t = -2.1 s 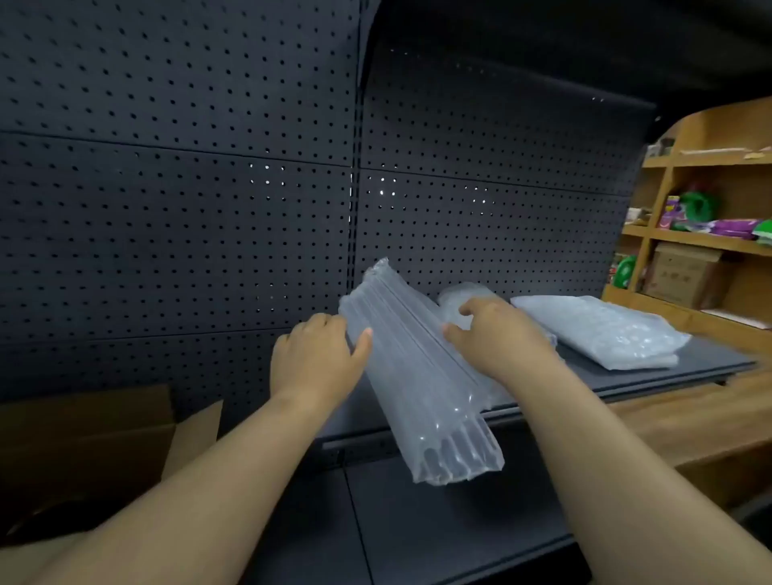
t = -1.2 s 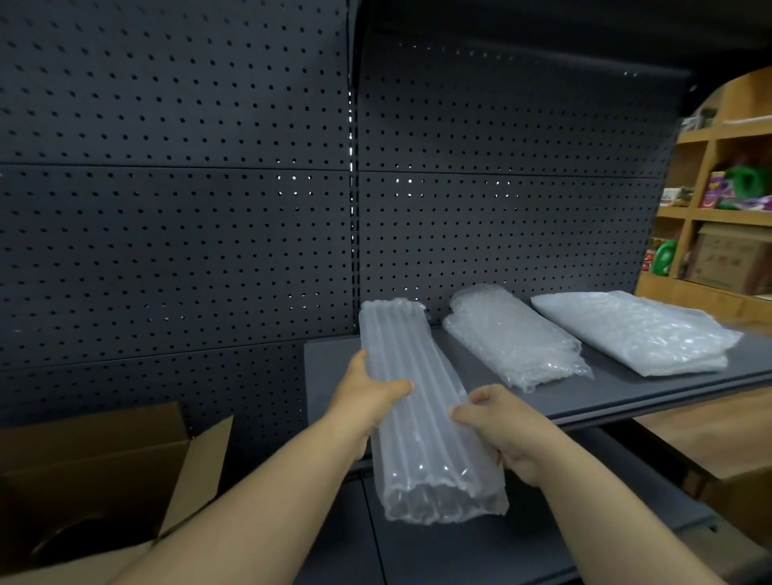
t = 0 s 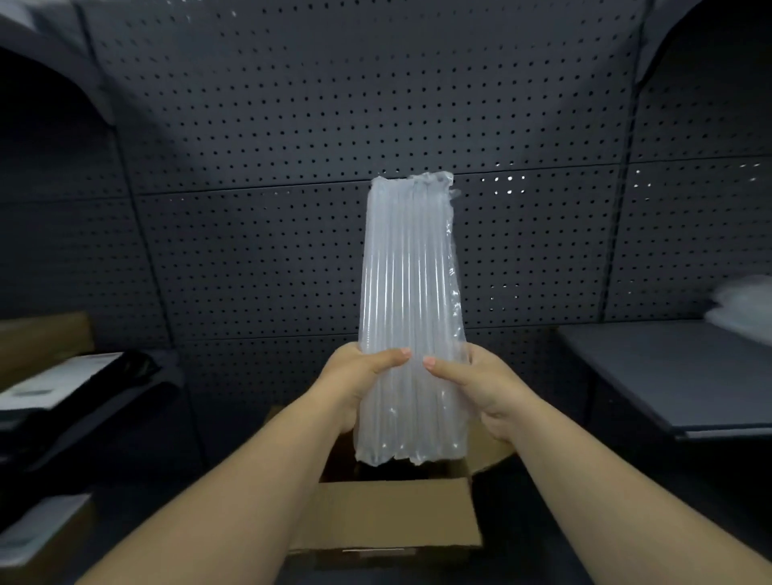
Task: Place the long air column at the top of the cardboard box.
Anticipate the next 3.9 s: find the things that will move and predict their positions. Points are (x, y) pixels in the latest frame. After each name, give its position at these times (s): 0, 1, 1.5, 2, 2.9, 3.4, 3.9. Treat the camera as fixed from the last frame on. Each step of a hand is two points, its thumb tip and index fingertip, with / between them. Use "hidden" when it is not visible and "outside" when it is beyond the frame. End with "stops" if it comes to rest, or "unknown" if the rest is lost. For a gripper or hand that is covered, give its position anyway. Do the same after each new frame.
long clear air column cushion: (411, 320) (348, 358) (364, 371) (372, 376) (390, 375) (391, 374) (397, 395)
left hand: (416, 349)/(391, 353) (308, 362)/(318, 330) (319, 385)/(315, 357) (336, 389)/(326, 372) (351, 379)/(337, 372) (351, 382)/(339, 376) (359, 403)/(348, 399)
right hand: (409, 359)/(424, 348) (416, 365)/(405, 315) (423, 370)/(421, 346) (422, 373)/(422, 356) (435, 374)/(452, 365) (431, 377)/(441, 378) (433, 401)/(438, 407)

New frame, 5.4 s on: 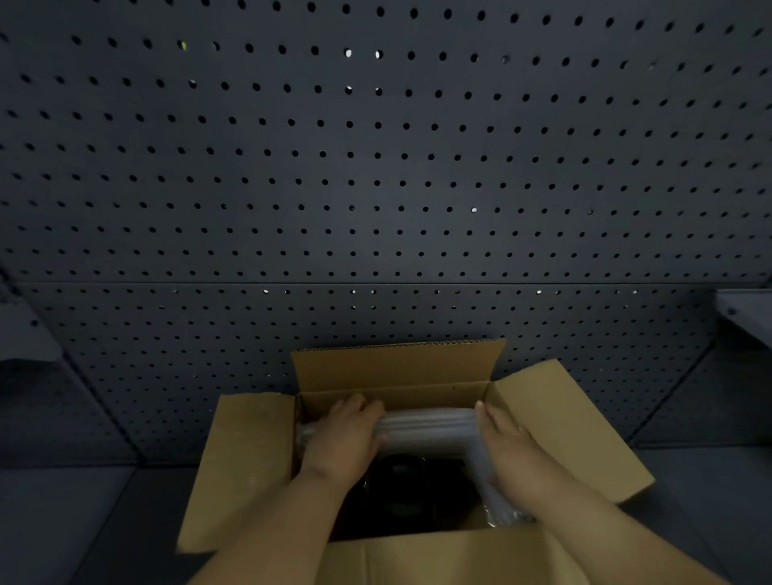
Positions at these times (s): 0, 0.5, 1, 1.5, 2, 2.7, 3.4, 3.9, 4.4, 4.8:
long clear air column cushion: (437, 431) (437, 441) (429, 448) (429, 447) (430, 441) (428, 443) (427, 443) (426, 444) (451, 460) (451, 460)
left hand: (384, 424)/(384, 410) (379, 432)/(382, 423) (368, 447)/(370, 431) (372, 448)/(368, 435) (353, 449)/(372, 429) (355, 448)/(380, 427) (358, 448)/(379, 431) (358, 446)/(375, 436) (359, 430)/(369, 416) (457, 383)/(433, 382)
right hand: (488, 451)/(481, 394) (514, 499)/(471, 419) (484, 464)/(465, 421) (480, 467)/(460, 419) (478, 481)/(481, 423) (487, 462)/(458, 419) (481, 463)/(463, 419) (473, 462)/(456, 419) (470, 446)/(457, 402) (517, 396)/(529, 395)

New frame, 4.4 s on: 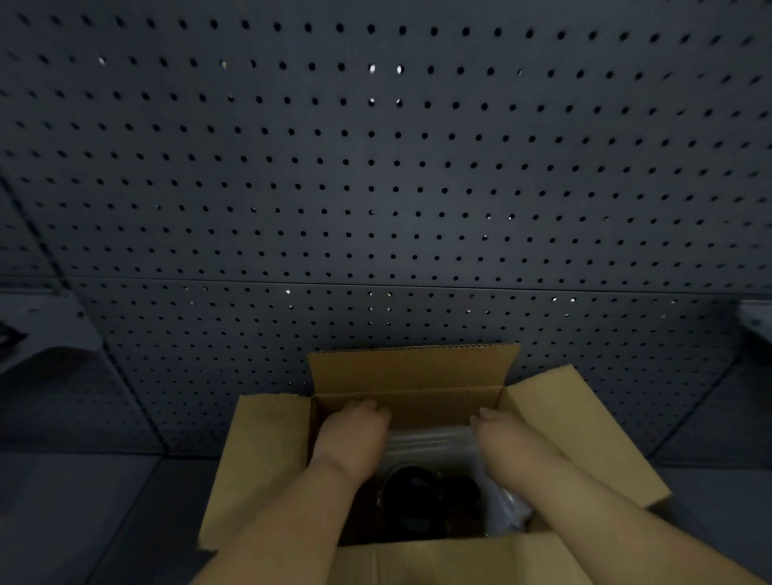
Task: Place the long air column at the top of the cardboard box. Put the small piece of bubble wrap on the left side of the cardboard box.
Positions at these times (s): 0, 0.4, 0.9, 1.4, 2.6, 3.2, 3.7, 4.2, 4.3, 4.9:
left hand: (372, 430)/(382, 417) (468, 384)/(445, 383) (703, 372)/(629, 367) outside outside outside outside outside outside outside
right hand: (482, 451)/(470, 407) (528, 399)/(540, 399) outside outside outside outside outside outside outside outside

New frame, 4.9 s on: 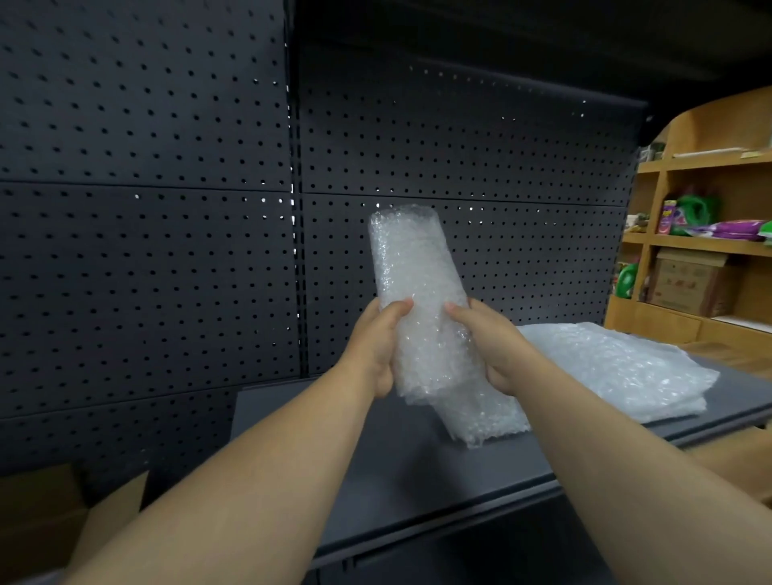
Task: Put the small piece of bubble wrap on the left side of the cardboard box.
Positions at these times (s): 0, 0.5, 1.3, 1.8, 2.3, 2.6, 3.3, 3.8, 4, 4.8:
small piece of bubble wrap: (421, 304) (358, 315) outside outside outside outside outside outside outside outside
left hand: (414, 302)/(415, 296) (347, 307)/(338, 306) outside outside outside outside outside outside outside outside
right hand: (441, 304)/(435, 303) (365, 331)/(363, 328) (17, 461)/(4, 471) outside outside outside outside outside outside outside

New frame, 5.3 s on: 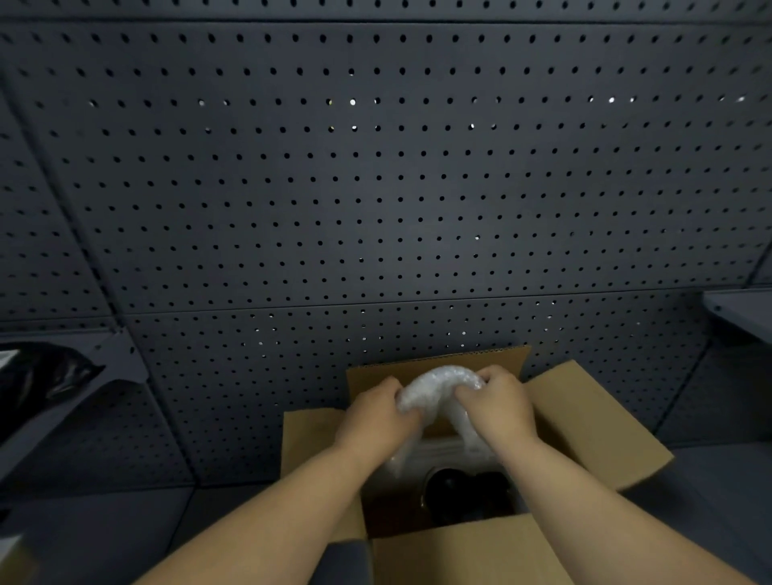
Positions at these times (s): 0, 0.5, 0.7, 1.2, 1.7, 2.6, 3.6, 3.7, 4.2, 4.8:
small piece of bubble wrap: (437, 386) (420, 395) (415, 399) (408, 428) (383, 472) (373, 484) (380, 502) (380, 506) (380, 509) (379, 515)
left hand: (420, 402)/(410, 407) (410, 408)/(420, 400) (402, 408)/(421, 400) (371, 435)/(389, 412) (365, 465)/(350, 440) (360, 463)/(346, 423) stops
right hand: (464, 384)/(465, 377) (422, 396)/(416, 395) (412, 394)/(403, 398) (405, 411)/(414, 389) (376, 463)/(392, 434) (361, 478)/(360, 441) (378, 485)/(369, 473) (371, 493)/(362, 470) (378, 513)/(369, 498) (384, 511)/(366, 484)

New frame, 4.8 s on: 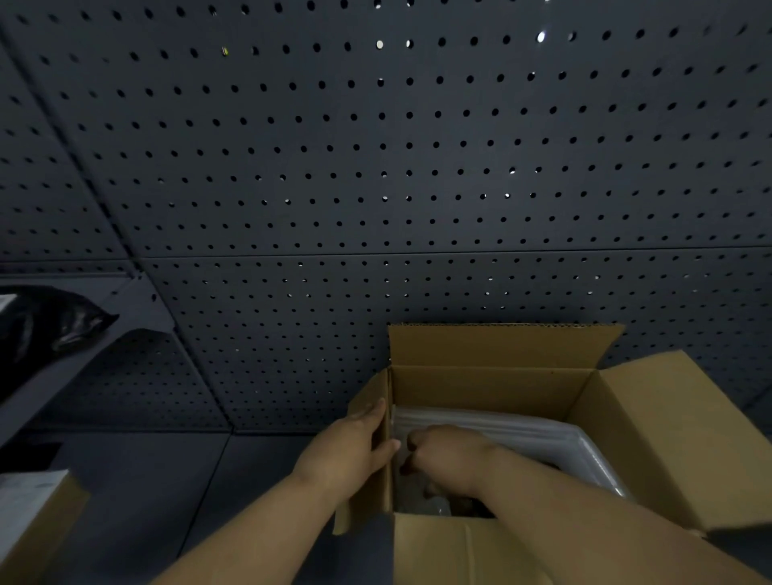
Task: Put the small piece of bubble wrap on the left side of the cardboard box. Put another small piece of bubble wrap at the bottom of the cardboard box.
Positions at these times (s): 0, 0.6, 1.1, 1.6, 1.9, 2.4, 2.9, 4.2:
small piece of bubble wrap: (417, 485) (422, 478) (429, 472) (429, 472) (429, 472) (429, 472) hidden hidden
left hand: (401, 434)/(385, 385) (401, 435)/(386, 389) (459, 384)/(437, 384) (691, 416)/(632, 408) outside outside outside outside
right hand: (422, 480)/(403, 449) (426, 458)/(410, 438) (498, 415)/(486, 384) (747, 429)/(700, 384) outside outside outside outside

